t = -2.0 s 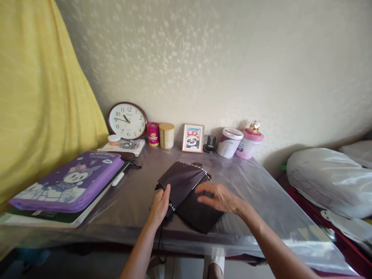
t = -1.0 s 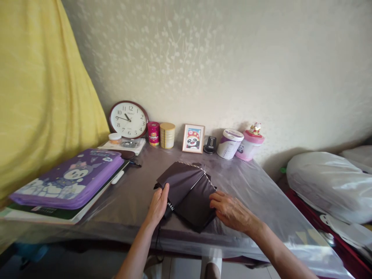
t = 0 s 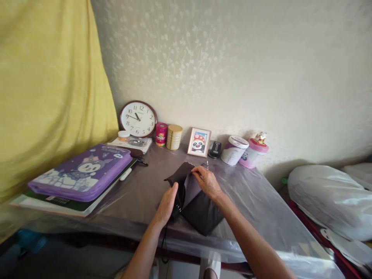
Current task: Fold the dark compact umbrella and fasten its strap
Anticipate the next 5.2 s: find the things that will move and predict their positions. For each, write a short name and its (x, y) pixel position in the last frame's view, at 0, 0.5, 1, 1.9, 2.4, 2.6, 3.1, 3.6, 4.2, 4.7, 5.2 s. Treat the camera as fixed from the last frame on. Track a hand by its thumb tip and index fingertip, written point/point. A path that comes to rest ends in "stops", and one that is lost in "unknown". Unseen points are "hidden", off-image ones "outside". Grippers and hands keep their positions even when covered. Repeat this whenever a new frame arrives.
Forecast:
left hand: (177, 185)/(180, 181) (181, 188)/(178, 200) (177, 184)/(180, 191) (177, 184)/(179, 192) (177, 185)/(178, 195) (177, 185)/(180, 192) (178, 187)/(182, 185) (185, 192)/(183, 195) (176, 185)/(178, 187) (174, 184)/(176, 187) (173, 184)/(175, 186)
right hand: (194, 173)/(191, 173) (189, 174)/(184, 170) (202, 190)/(197, 189) (214, 219)/(204, 212) (216, 199)/(212, 200) (210, 190)/(207, 191) (195, 178)/(192, 178) (188, 175)/(185, 175) (196, 182)/(193, 178) (206, 239)/(194, 215) (208, 225)/(195, 215)

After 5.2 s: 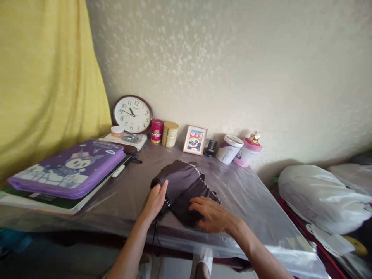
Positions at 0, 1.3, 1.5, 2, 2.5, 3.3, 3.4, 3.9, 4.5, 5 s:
left hand: (167, 181)/(170, 183) (170, 182)/(174, 179) (171, 185)/(175, 181) (173, 186)/(174, 191) (168, 181)/(173, 184) (167, 180)/(170, 184) (167, 180)/(170, 184) (167, 180)/(171, 184) (166, 180)/(170, 182) (168, 180)/(172, 186)
right hand: (201, 221)/(189, 212) (190, 181)/(187, 181) (185, 177)/(182, 177) (179, 172)/(175, 169) (190, 175)/(187, 169) (196, 244)/(183, 211) (196, 244)/(183, 211) (202, 230)/(186, 212) (214, 215)/(201, 211) (199, 183)/(195, 183)

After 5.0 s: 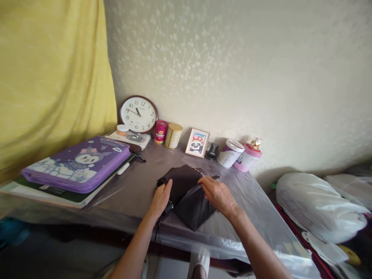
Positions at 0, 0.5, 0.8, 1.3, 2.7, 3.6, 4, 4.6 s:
left hand: (172, 180)/(175, 186) (177, 185)/(178, 188) (176, 186)/(172, 199) (175, 183)/(170, 197) (167, 180)/(168, 182) (167, 181)/(169, 181) (177, 192)/(174, 185) (170, 185)/(164, 196)
right hand: (203, 185)/(198, 184) (184, 171)/(181, 172) (182, 172)/(179, 169) (195, 177)/(191, 175) (207, 211)/(202, 215) (190, 177)/(187, 177) (177, 171)/(175, 172) (195, 179)/(191, 177)

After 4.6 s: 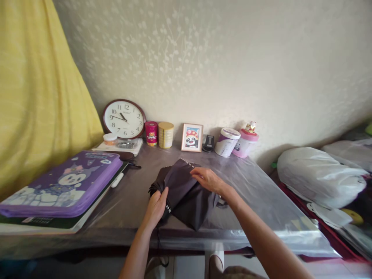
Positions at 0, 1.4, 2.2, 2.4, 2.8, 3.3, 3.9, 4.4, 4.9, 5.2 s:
dark compact umbrella: (182, 193) (182, 190) (180, 190) (180, 190) (180, 191) (178, 191) (180, 189) (177, 186) (176, 182) (179, 182)
left hand: (169, 188)/(165, 200) (166, 187)/(161, 199) (166, 187)/(164, 197) (167, 186)/(165, 197) (169, 187)/(164, 200) (173, 192)/(167, 203) (168, 189)/(163, 202) (165, 187)/(163, 199) (163, 186)/(166, 192) (171, 189)/(171, 200)
right hand: (194, 176)/(190, 174) (196, 229)/(192, 219) (205, 187)/(202, 187) (202, 182)/(199, 184) (191, 173)/(189, 174) (184, 172)/(181, 170) (211, 179)/(208, 181) (211, 185)/(209, 186) (198, 179)/(196, 178) (195, 175)/(194, 175)

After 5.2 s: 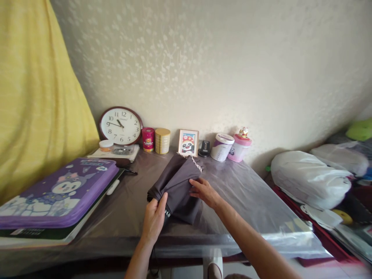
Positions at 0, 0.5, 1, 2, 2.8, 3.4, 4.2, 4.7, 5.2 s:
dark compact umbrella: (176, 188) (183, 187) (193, 184) (192, 187) (193, 187) (195, 189) stops
left hand: (167, 195)/(167, 205) (183, 206)/(184, 206) (181, 199)/(200, 214) (191, 215)/(191, 220) (190, 216)/(190, 216) (194, 215)/(190, 210) (196, 215)/(192, 206) (191, 218)/(188, 208) (199, 209)/(180, 192)
right hand: (191, 180)/(190, 180) (195, 175)/(193, 175) (205, 170)/(202, 169) (198, 172)/(197, 167) (197, 173)/(197, 169) (200, 172)/(197, 171) stops

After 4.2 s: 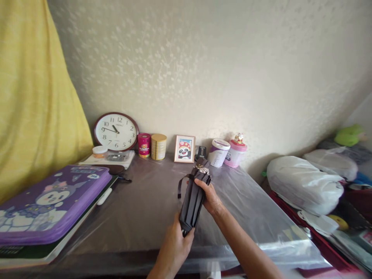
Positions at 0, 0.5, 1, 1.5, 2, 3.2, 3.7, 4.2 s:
dark compact umbrella: (193, 198) (193, 198) (193, 199) (191, 198) (189, 201) (184, 218) (189, 220) (185, 216)
left hand: (192, 225)/(188, 215) (186, 228)/(184, 217) (194, 219)/(176, 200) (189, 219)/(180, 201) (191, 219)/(180, 193) (188, 217)/(190, 219) (192, 221)/(195, 231) (187, 217)/(189, 221)
right hand: (197, 180)/(194, 179) (195, 181)/(195, 175) (196, 182)/(196, 177) (194, 182)/(193, 179) (188, 186)/(190, 180) (188, 190)/(183, 191) (183, 200)/(177, 197) (192, 195)/(194, 198)

